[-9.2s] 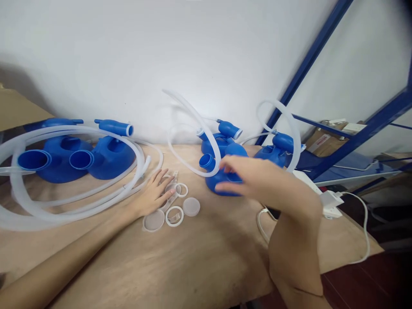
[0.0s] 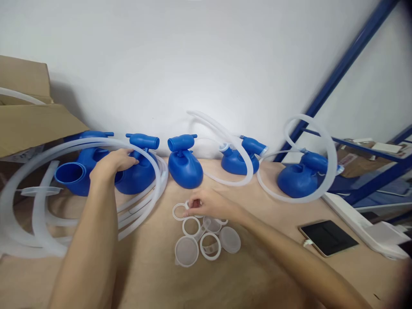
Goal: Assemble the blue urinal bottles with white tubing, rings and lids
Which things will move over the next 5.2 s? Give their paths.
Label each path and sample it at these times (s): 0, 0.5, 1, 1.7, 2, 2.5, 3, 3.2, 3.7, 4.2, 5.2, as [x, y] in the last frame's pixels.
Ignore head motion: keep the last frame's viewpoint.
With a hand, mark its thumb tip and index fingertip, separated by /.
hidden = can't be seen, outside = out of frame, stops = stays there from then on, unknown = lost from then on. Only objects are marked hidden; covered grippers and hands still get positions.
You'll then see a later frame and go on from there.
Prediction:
blue funnel attachment: [254, 146] [254, 146] [257, 144] [263, 145] [282, 130] [257, 128] [273, 138] [270, 141] [266, 136] [250, 156] [255, 150]
translucent lid with tab: [264, 152] [265, 150] [267, 148] [276, 143] [293, 129] [282, 131] [292, 134] [297, 135] [310, 140] [319, 148] [302, 231]
white plastic ring: [194, 204] [202, 219] stops
right hand: [179, 215]/[192, 213] [260, 156]/[262, 155] [255, 144]/[257, 143] [263, 151]/[266, 146] [284, 147]/[290, 119] [258, 164]/[259, 146] [268, 170]/[257, 155] [266, 168]/[253, 156] [266, 168]/[263, 148] [243, 179]/[244, 134] [256, 171]/[253, 135]

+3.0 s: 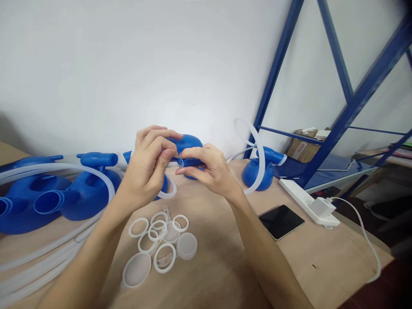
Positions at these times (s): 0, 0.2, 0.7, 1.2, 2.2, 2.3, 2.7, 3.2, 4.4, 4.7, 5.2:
blue funnel attachment: [183, 144] [180, 146] [178, 142] [175, 162] [186, 155] [188, 150] [189, 161] [219, 148] [163, 151] [156, 150] [152, 149]
white corrugated tube: [171, 191] [171, 191] [171, 191] [171, 191] [171, 191] [171, 191] [171, 191] [171, 191] [218, 140] [217, 142] [214, 137]
translucent lid with tab: [151, 144] [151, 145] [151, 148] [149, 154] [187, 224] stops
white plastic ring: hidden hidden hidden hidden [167, 154] [169, 149] [167, 165] [153, 184] [177, 210] stops
left hand: [171, 149]/[176, 159] [166, 146]/[172, 160] [171, 156]/[169, 124] [157, 151]/[161, 127] [169, 174]/[166, 172] [172, 164]/[164, 166] [173, 177]/[161, 182] [151, 196]/[143, 198] [156, 162]/[152, 136] [148, 159]/[145, 133] [143, 157]/[139, 138]
right hand: [174, 173]/[175, 160] [174, 171]/[171, 162] [177, 171]/[175, 154] [172, 184]/[163, 143] [191, 173]/[176, 142] [191, 172]/[177, 139] [198, 174]/[177, 152] [218, 176]/[211, 131] [200, 142]/[189, 138] [193, 143]/[190, 156] [199, 138]/[195, 143]

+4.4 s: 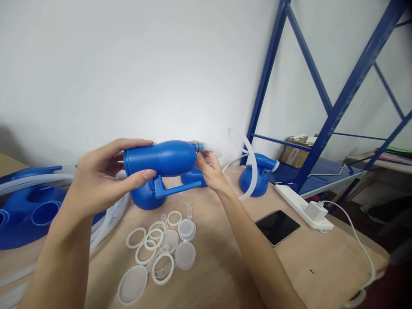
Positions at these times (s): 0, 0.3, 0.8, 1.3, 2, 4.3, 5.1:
blue urinal bottle: [193, 178] [193, 178] [193, 178] [193, 178] [193, 178] [205, 192] [206, 192]
blue funnel attachment: [162, 160] [156, 159] [151, 158] [185, 176] [194, 181] [208, 173] [208, 173]
white corrugated tube: [211, 149] [210, 151] [208, 146] [187, 137] [187, 101] [149, 137] [161, 124]
left hand: [155, 170]/[153, 147] [148, 168]/[146, 144] [143, 166]/[140, 148] [183, 193]/[186, 162] [194, 195]/[196, 176] [188, 172]/[191, 165] [183, 167]/[179, 167]
right hand: [196, 151]/[185, 147] [189, 152]/[187, 164] [195, 147]/[191, 152] [231, 126]/[225, 148] [274, 128]/[257, 150] [215, 166]/[216, 175] [214, 166]/[215, 175]

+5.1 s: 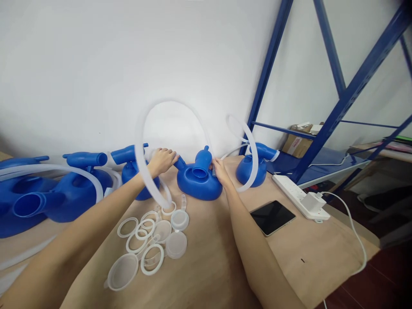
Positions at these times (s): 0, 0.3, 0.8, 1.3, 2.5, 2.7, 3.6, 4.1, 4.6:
white corrugated tube: [149, 110] [126, 127] [125, 118] [123, 119] [111, 131] [114, 128] [121, 106] [126, 106] [131, 106]
small white connector cap: [174, 158] [174, 158] [172, 158] [172, 159] [170, 158] [172, 157] [173, 151] [175, 149] [181, 154]
left hand: [176, 157]/[174, 157] [178, 155]/[174, 157] [178, 154]/[175, 154] [177, 157]/[175, 151] [168, 165]/[175, 159] [169, 165]/[176, 160] [178, 146]/[175, 150] [181, 143]/[176, 147] [187, 147]/[182, 153]

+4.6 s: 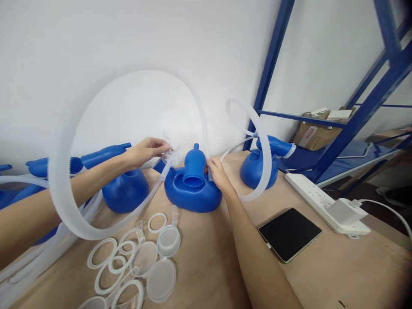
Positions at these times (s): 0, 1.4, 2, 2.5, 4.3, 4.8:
blue urinal bottle: [193, 191] [191, 194] [199, 180] stops
white corrugated tube: [87, 93] [86, 92] [149, 82] [132, 59] [6, 292] outside
small white connector cap: [169, 155] [150, 162] hidden hidden hidden hidden
left hand: [175, 147]/[171, 153] [162, 161]/[146, 165] unknown
right hand: [203, 157]/[205, 166] [203, 157]/[203, 167] [214, 155]/[211, 161] [219, 140]/[217, 140] [165, 178]/[159, 170] [152, 185]/[152, 179]

